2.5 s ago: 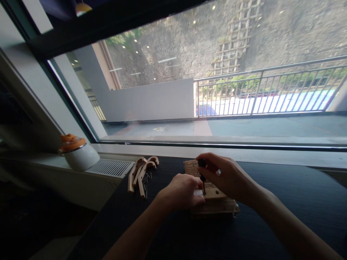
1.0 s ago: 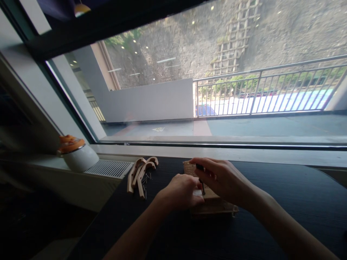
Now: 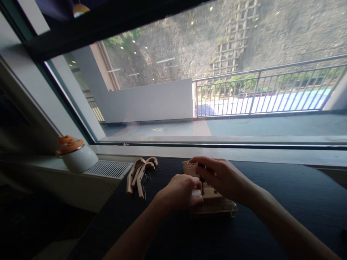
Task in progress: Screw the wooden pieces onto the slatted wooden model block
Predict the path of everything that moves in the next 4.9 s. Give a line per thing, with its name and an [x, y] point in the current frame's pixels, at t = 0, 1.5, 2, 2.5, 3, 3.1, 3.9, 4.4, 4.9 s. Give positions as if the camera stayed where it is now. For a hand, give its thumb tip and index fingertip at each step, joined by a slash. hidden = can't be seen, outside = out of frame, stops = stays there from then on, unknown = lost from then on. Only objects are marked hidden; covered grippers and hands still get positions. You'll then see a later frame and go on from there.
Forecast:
left hand: [201, 199]/[200, 194] [202, 201]/[201, 193] [199, 192]/[196, 178] [196, 201]/[196, 185] [197, 201]/[196, 190] [197, 201]/[197, 190] [197, 200]/[197, 190] [196, 201]/[194, 187] [195, 201]/[194, 189]
right hand: [199, 169]/[189, 164] [198, 167]/[189, 160] [200, 169]/[192, 159] [199, 170]/[192, 161] [198, 169]/[192, 159] [198, 170]/[192, 161] [198, 170]/[200, 169] [208, 177]/[205, 186] [202, 178]/[201, 185]

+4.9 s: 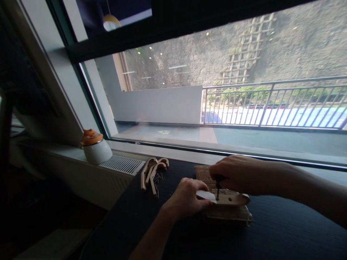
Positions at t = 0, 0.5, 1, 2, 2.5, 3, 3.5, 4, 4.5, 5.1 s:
small black-handled screwdriver: [219, 183] [221, 185] [222, 186] [221, 189] [223, 190] [222, 187] [220, 184] stops
right hand: [225, 181]/[223, 188] [227, 181]/[226, 188] [230, 184]/[227, 192] [231, 188]/[228, 195] [234, 192]/[231, 198] [231, 184]/[228, 190] [229, 183]/[222, 185] [227, 183]/[225, 183] [222, 181]/[224, 182] [218, 177]/[226, 183]

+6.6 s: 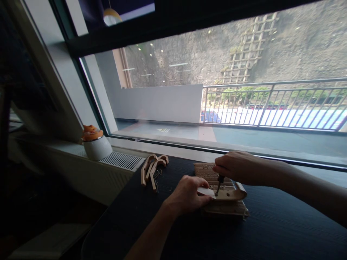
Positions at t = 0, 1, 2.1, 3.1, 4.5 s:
right hand: [215, 168]/[225, 177] [220, 179]/[222, 181] [217, 175]/[224, 180] [223, 180]/[224, 177] [219, 175]/[225, 179]

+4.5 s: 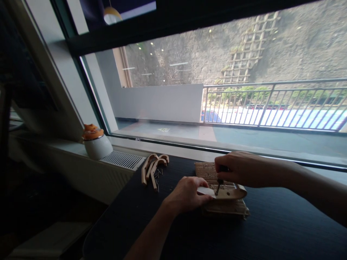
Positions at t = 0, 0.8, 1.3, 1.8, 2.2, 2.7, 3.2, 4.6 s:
left hand: [213, 198]/[210, 189] [213, 198]/[210, 190] [213, 198]/[210, 189] [213, 199]/[211, 189] [213, 198]/[211, 189] [213, 198]/[211, 189] [214, 198]/[211, 187] [212, 196]/[207, 170]
right hand: [220, 174]/[226, 179] [222, 174]/[225, 178] [221, 173]/[227, 181] [219, 175]/[224, 176] [217, 174]/[219, 177] [216, 171]/[221, 176] [217, 170]/[222, 176] [218, 172]/[209, 161]

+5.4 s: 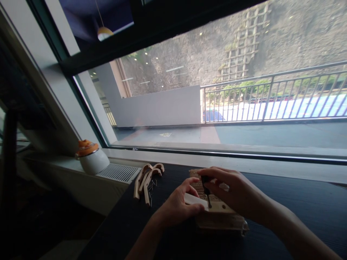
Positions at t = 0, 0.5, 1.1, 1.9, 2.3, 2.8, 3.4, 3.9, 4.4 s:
left hand: [203, 209]/[199, 181] [202, 206]/[199, 182] [201, 206]/[199, 182] [202, 206]/[200, 184] [202, 206]/[201, 186] [211, 211]/[209, 205] [211, 210]/[207, 206] [211, 209]/[210, 208] [212, 209]/[210, 208]
right hand: [207, 184]/[195, 175] [209, 184]/[198, 175] [210, 181]/[204, 171] [211, 180]/[204, 175] [210, 177]/[203, 174] [208, 182]/[198, 177] [210, 183]/[201, 176] [210, 182]/[206, 175] [210, 182]/[205, 176]

